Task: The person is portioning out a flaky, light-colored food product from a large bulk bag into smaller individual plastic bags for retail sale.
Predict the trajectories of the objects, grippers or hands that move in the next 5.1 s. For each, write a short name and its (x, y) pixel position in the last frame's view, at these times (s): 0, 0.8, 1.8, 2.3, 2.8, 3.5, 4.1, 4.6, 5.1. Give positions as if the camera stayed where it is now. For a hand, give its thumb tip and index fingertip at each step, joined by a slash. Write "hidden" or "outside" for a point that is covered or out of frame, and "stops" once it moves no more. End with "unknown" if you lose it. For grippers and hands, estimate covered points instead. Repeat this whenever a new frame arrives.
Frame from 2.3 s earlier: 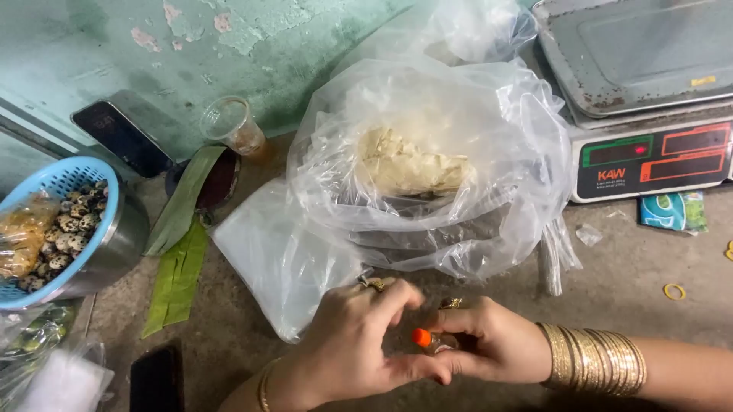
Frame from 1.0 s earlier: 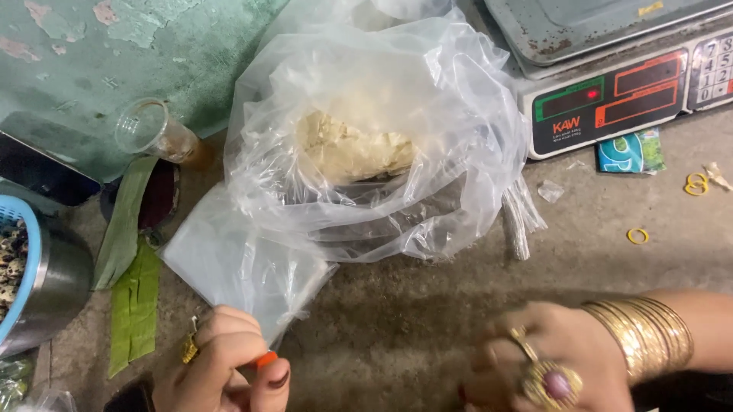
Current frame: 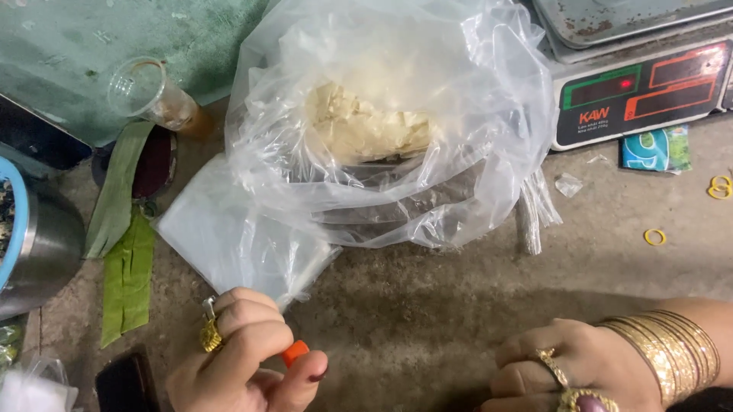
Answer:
small glass bottle: hidden hidden hidden (430, 312) (427, 294) (420, 286) (261, 263) (201, 281) (170, 290)
orange bottle cap: (294, 353) (305, 351) (318, 332) (386, 323) (395, 293) (397, 281) (243, 247) (201, 265) (179, 274)
left hand: (317, 357)/(290, 353) (330, 359)/(303, 351) (341, 339)/(314, 333) (386, 333)/(390, 309) (395, 303)/(402, 285) (398, 289)/(409, 275) (261, 254)/(258, 235) (183, 271)/(164, 255) (292, 256)/(302, 235)
right hand: outside outside/(473, 410) outside/(484, 411) (435, 327)/(412, 303) (420, 312)/(404, 300) (414, 300)/(423, 310) (339, 303)/(318, 272) (299, 253)/(300, 255) (312, 259)/(317, 257)

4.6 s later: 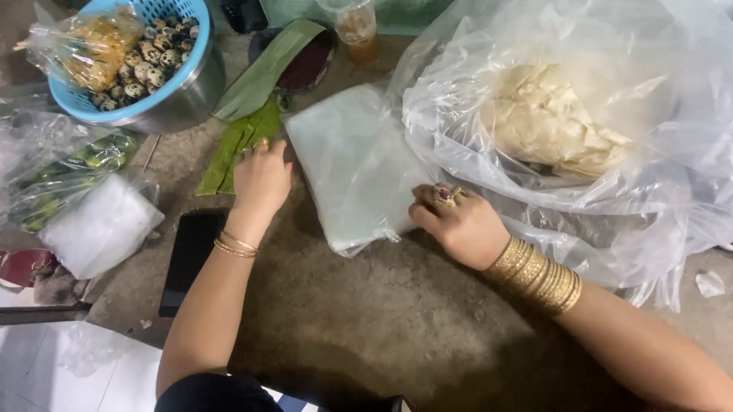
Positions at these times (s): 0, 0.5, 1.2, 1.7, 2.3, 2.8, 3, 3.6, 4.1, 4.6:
small glass bottle: (329, 184) (276, 178) stops
orange bottle cap: (334, 171) (288, 169) stops
small clear plastic bag: hidden (365, 178) (497, 241) (535, 247) (546, 261) (461, 255) (461, 263) (461, 267) (472, 266) (499, 266)
handful of pale food flakes: hidden hidden hidden hidden hidden hidden hidden (542, 151) (589, 124) (532, 198)
left hand: (290, 169)/(282, 147) (421, 205)/(436, 193) (376, 267)/(407, 195) (528, 184)/(534, 175) (508, 206)/(478, 212) (504, 195)/(500, 200) (502, 198)/(502, 202) (500, 191)/(503, 195) (509, 190)/(515, 187) (504, 188)/(507, 189)
right hand: (419, 207)/(416, 209) (424, 218)/(428, 219) (580, 301)/(568, 305) (581, 198)/(571, 194) (574, 227)/(579, 248) (538, 202)/(537, 203) (523, 157)/(546, 112) (539, 171)/(543, 153) (586, 144)/(607, 113) (551, 199)/(538, 183)

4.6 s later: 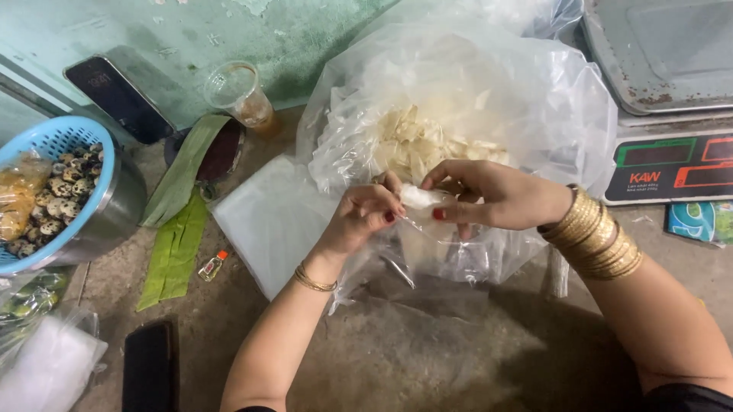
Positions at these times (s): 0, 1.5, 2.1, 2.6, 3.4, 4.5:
small clear plastic bag: (418, 286) (426, 306) (429, 308) (426, 306) (421, 296) (424, 302)
handful of pale food flakes: (424, 217) (433, 321) (434, 322) (434, 322) (427, 309) (423, 328)
handful of pale food flakes: hidden hidden (458, 169) (460, 168) (428, 216) (435, 272)
right hand: (435, 215)/(426, 203) (446, 190)/(446, 186) (469, 208)/(460, 159) (450, 198)/(447, 152) (435, 219)/(440, 221) (466, 210)/(476, 172)

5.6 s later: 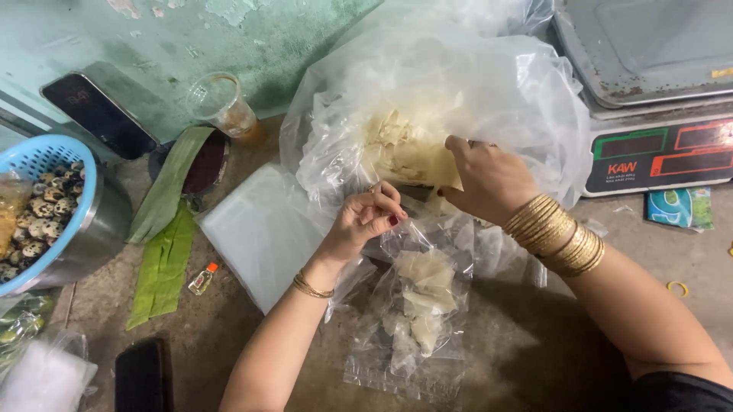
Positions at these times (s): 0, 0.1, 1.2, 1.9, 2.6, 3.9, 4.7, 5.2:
small clear plastic bag: (415, 309) (415, 308) (414, 308) (415, 304) (410, 311) (388, 302) (415, 276) (527, 165)
left hand: (400, 219)/(403, 220) (399, 219)/(403, 219) (400, 220)/(403, 220) (395, 221)/(396, 219) (403, 263)/(405, 262) (376, 224)/(381, 223) (382, 253)/(389, 252) (355, 251)/(355, 228)
right hand: (442, 194)/(450, 150) (445, 188)/(451, 150) (446, 170)/(453, 132) (476, 128)/(488, 130) (441, 271)/(425, 258) (443, 213)/(447, 214) (440, 237)/(405, 208) unknown

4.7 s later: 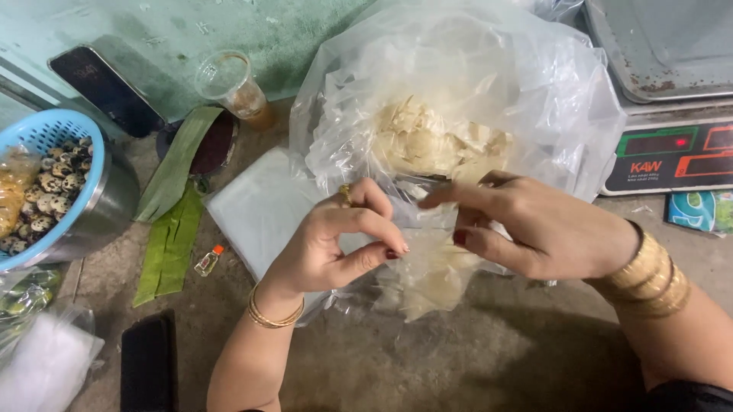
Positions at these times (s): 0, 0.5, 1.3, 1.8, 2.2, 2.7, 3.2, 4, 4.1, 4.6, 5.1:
small clear plastic bag: (426, 275) (550, 163) (715, 15) (712, 33) stops
small clear plastic bag: hidden hidden hidden (292, 244) (333, 251) (415, 263) (422, 286) (392, 306) (392, 304) (401, 299) (407, 311)
handful of pale food flakes: hidden hidden hidden hidden hidden hidden hidden (473, 164) (480, 157) (487, 143) (466, 178)
left hand: (394, 250)/(402, 250) (366, 247)/(368, 223) (277, 300)/(291, 290) (297, 299)/(298, 298) unknown

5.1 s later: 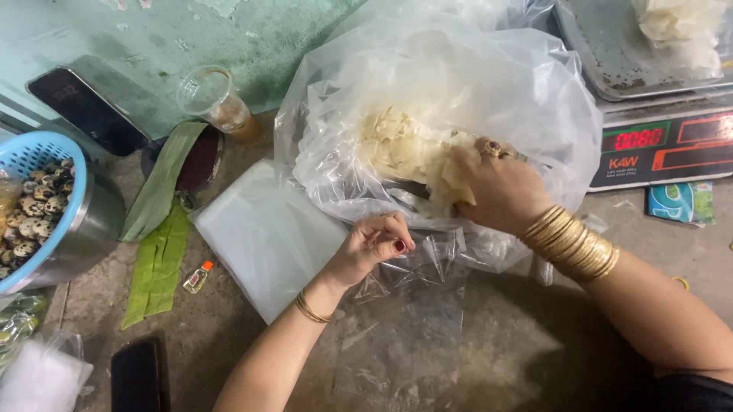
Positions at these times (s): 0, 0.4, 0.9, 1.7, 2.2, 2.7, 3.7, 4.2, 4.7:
small clear plastic bag: (403, 315) (403, 317) (405, 313) (403, 307) (419, 297) (414, 311) (703, 323) (667, 173) (633, 31)
handful of pale food flakes: (455, 180) (460, 173) (474, 147) (425, 227) (429, 285) (422, 307) (716, 319) (671, 163) (629, 19)
left hand: (406, 243)/(410, 247) (406, 241)/(411, 246) (407, 240)/(413, 243) (393, 225)/(398, 224) (407, 241)/(413, 240) (408, 241)/(414, 237) (306, 317)/(306, 308) (303, 316)/(297, 306) (271, 308)/(280, 297)
right hand: (459, 208)/(456, 152) (465, 202)/(466, 177) (448, 181)/(447, 173) (430, 243)/(421, 229) (438, 242)/(423, 229) (417, 254)/(404, 248) (706, 137)/(722, 147) unknown

